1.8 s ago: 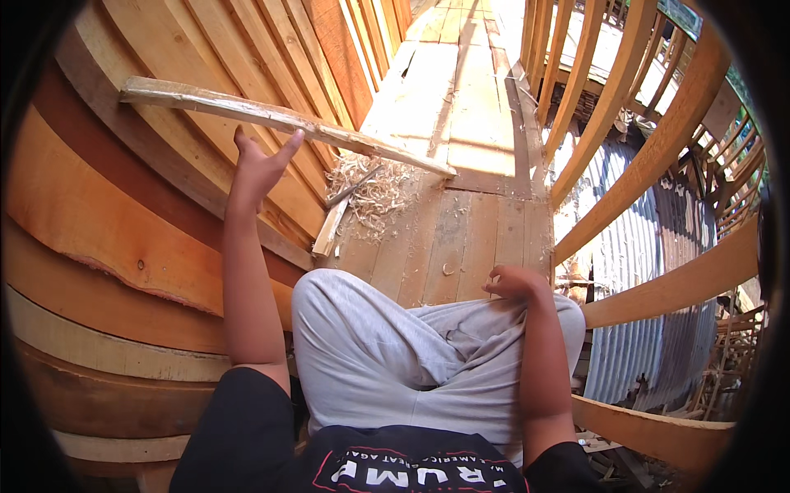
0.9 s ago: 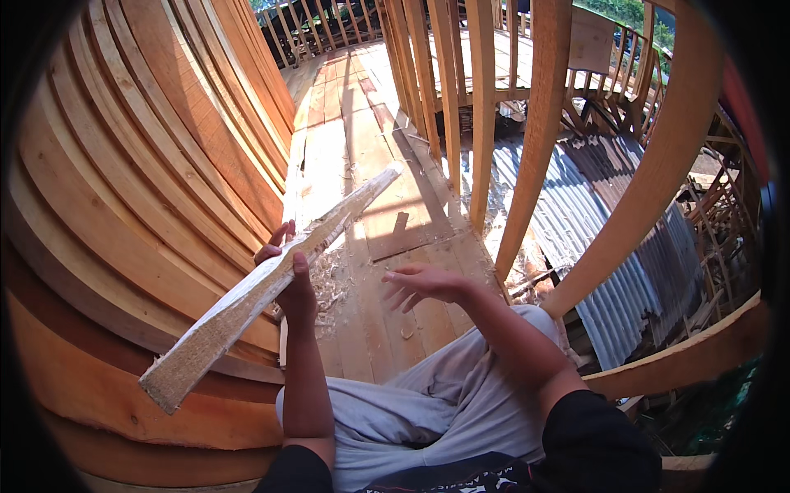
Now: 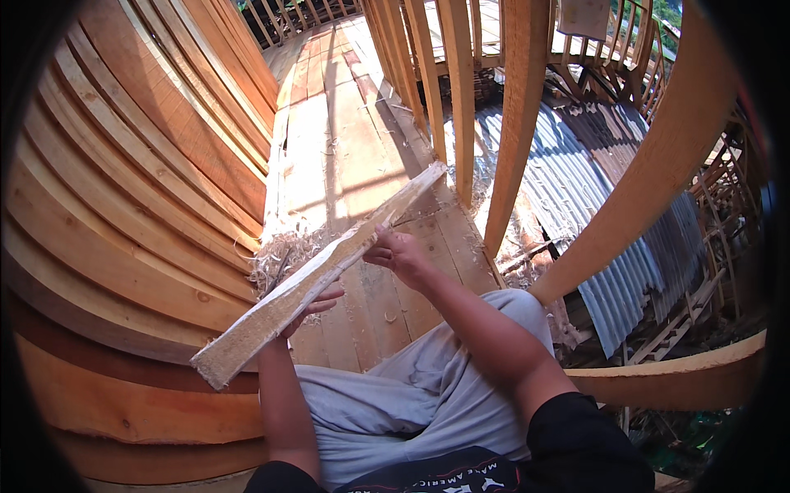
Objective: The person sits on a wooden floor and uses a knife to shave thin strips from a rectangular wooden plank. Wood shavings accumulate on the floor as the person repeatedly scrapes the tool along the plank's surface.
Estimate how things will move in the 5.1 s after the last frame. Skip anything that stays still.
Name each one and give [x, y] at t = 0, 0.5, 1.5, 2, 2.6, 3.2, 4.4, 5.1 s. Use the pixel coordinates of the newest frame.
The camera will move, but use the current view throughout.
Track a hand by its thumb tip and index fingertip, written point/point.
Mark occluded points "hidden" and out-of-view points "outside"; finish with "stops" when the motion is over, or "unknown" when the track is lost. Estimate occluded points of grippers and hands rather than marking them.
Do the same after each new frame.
long pale wooden plank: [358, 239] [384, 254] [423, 231] [402, 273] [359, 266] [346, 241] [359, 234] [351, 233]
knife with dark handle: [278, 272] [278, 272] [294, 266] [271, 249] [455, 168] [389, 210] [358, 249] [375, 230]
left hand: [276, 269]/[316, 261] [308, 315]/[352, 300] [407, 295]/[422, 269] [389, 297]/[398, 294] [304, 348]/[328, 328] [310, 322]/[333, 305] [328, 300]/[353, 303] [317, 298]/[348, 302]
right hand: [380, 225]/[369, 241] [406, 231]/[402, 241] [284, 291]/[283, 288] [266, 251]/[267, 246] [455, 187]/[449, 177] [410, 234]/[412, 229] [374, 262]/[381, 257] [370, 257]/[388, 258]

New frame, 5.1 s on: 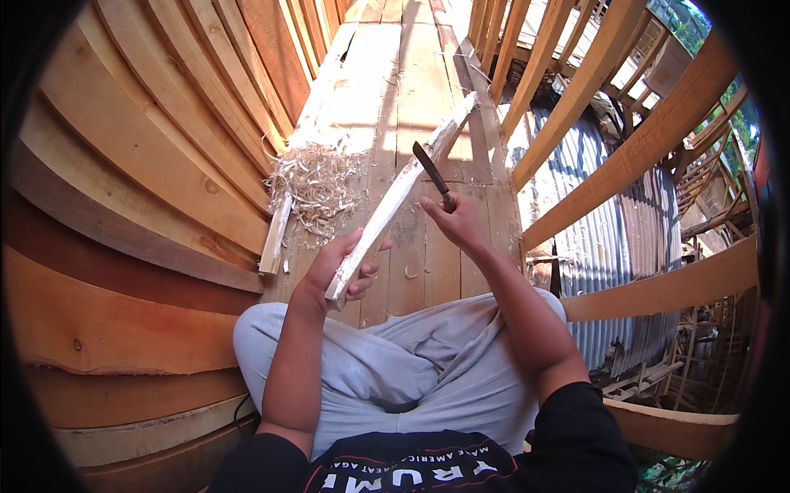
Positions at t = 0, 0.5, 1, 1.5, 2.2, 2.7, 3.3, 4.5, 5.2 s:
long pale wooden plank: [412, 171] [430, 192] [456, 183] [446, 179] [410, 157] [411, 166] [414, 176] [411, 177] [408, 172]
knife with dark handle: [437, 179] [436, 197] [470, 182] [447, 179] [394, 185] [394, 206] [408, 197] [386, 220] [390, 212]
left hand: [358, 230]/[388, 246] [373, 263]/[375, 274] [384, 319]/[377, 314] [381, 230]/[400, 263] [349, 229]/[371, 241] [358, 233]/[384, 252] [355, 249]/[368, 268] stops
right hand: [423, 205]/[437, 213] [402, 221]/[411, 227] [430, 204]/[438, 213] [414, 210]/[421, 224] [408, 207]/[414, 200] [415, 213]/[423, 221] [433, 193]/[440, 216] [406, 211]/[417, 232] [414, 206]/[421, 227]

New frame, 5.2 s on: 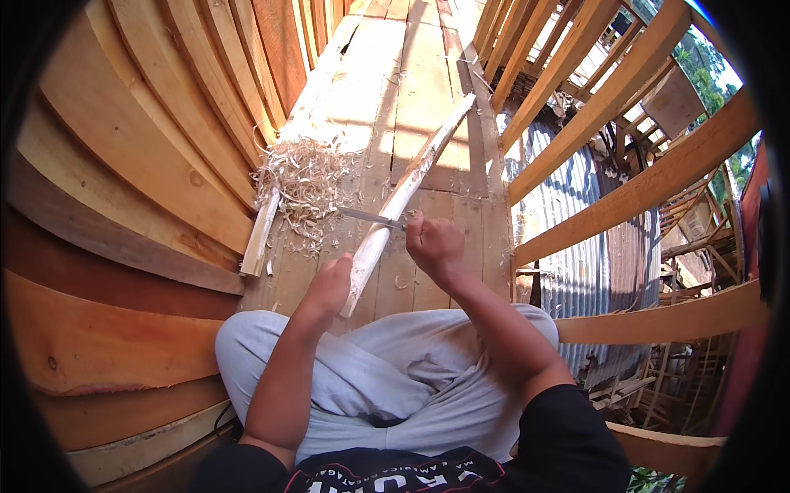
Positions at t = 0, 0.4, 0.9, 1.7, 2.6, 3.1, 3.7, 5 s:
knife with dark handle: [388, 222] [370, 244] [394, 208] [403, 206] [374, 239] [434, 185] [419, 200] [405, 203]
left hand: [347, 258]/[358, 279] [350, 259]/[357, 281] [348, 254]/[352, 281] [347, 259]/[351, 284] [344, 261]/[351, 284] [354, 263]/[363, 286] [352, 264]/[366, 286] [355, 261]/[376, 275]
right hand: [414, 218]/[418, 240] [409, 222]/[418, 244] [417, 209]/[422, 232] [430, 196]/[431, 220] [414, 207]/[416, 226] [443, 187]/[441, 214] [428, 195]/[431, 220] [422, 198]/[423, 220]

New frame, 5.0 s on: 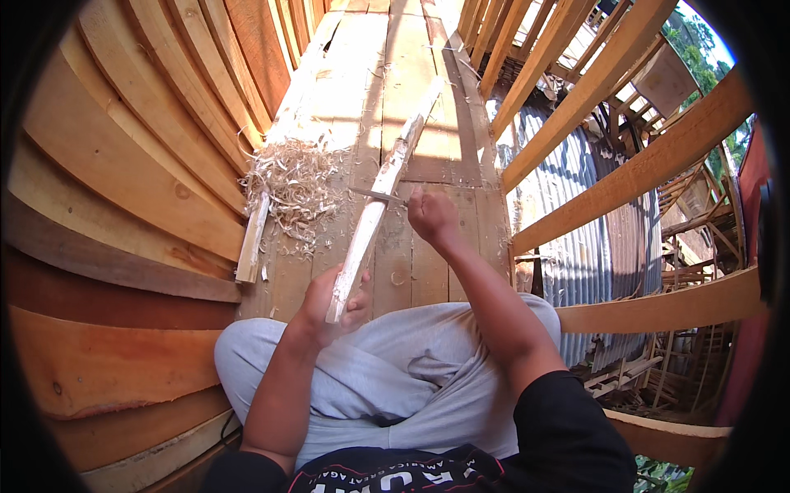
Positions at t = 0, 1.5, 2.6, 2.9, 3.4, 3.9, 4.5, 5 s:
knife with dark handle: [391, 200] [385, 199] [377, 206] [375, 208] [364, 225] [371, 207] [379, 195] [386, 198]
left hand: [343, 263]/[365, 277] [341, 264]/[364, 285] [332, 248]/[338, 268] [336, 251]/[341, 271] [335, 257]/[339, 275] [339, 256]/[344, 277] stops
right hand: [408, 193]/[411, 215] [411, 189]/[413, 213] [395, 204]/[405, 226] [399, 201]/[408, 224] [397, 205]/[406, 228] [393, 206]/[402, 229] [404, 197]/[410, 221] [408, 195]/[415, 217]

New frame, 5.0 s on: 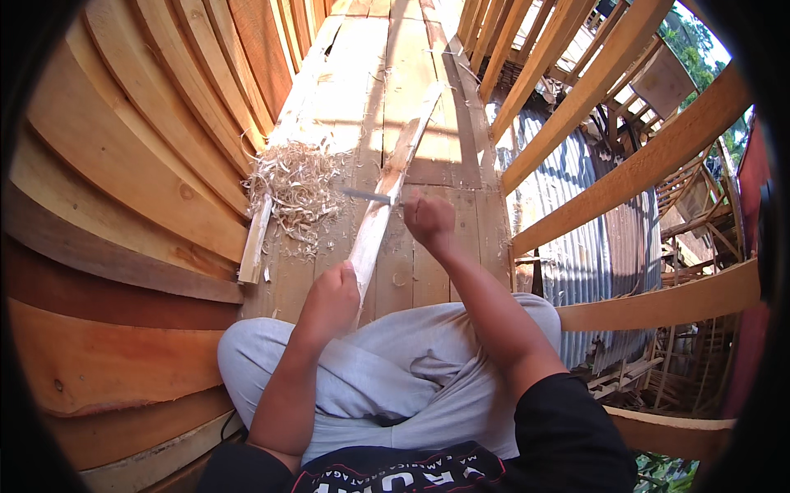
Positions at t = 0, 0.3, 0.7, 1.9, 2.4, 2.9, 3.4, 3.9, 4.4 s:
knife with dark handle: [386, 200] [365, 241] [402, 185] [404, 182] [361, 226] [407, 179] [375, 206] [386, 185] [389, 214]
left hand: [344, 261]/[349, 280] [342, 262]/[346, 282] [349, 265]/[353, 285] [340, 265]/[343, 282] [332, 265]/[349, 285] [336, 269]/[354, 290] [333, 263]/[343, 278] [347, 249]/[373, 270] [359, 239]/[373, 259]
right hand: [409, 196]/[416, 218] [402, 199]/[409, 221] [416, 190]/[419, 212] [415, 185]/[415, 207] [392, 201]/[401, 222] [417, 184]/[420, 208] [403, 192]/[409, 215] [405, 189]/[415, 211] [402, 225]/[420, 238]

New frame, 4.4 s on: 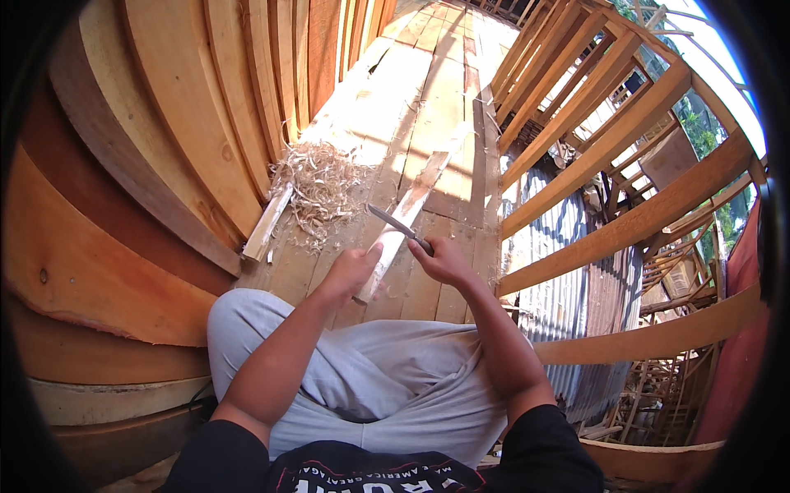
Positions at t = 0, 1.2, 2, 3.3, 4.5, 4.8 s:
knife with dark handle: [404, 229] [390, 254] [425, 212] [416, 213] [424, 209] [420, 209]
left hand: [375, 243]/[380, 266] [364, 251]/[374, 255] [372, 255]/[378, 274] [362, 259]/[365, 284] [359, 262]/[361, 286] [365, 256]/[373, 276]
right hand: [414, 242]/[425, 258] [412, 240]/[418, 263] [445, 211]/[445, 230] [429, 217]/[433, 238] [442, 206]/[439, 231] [435, 207]/[433, 232]

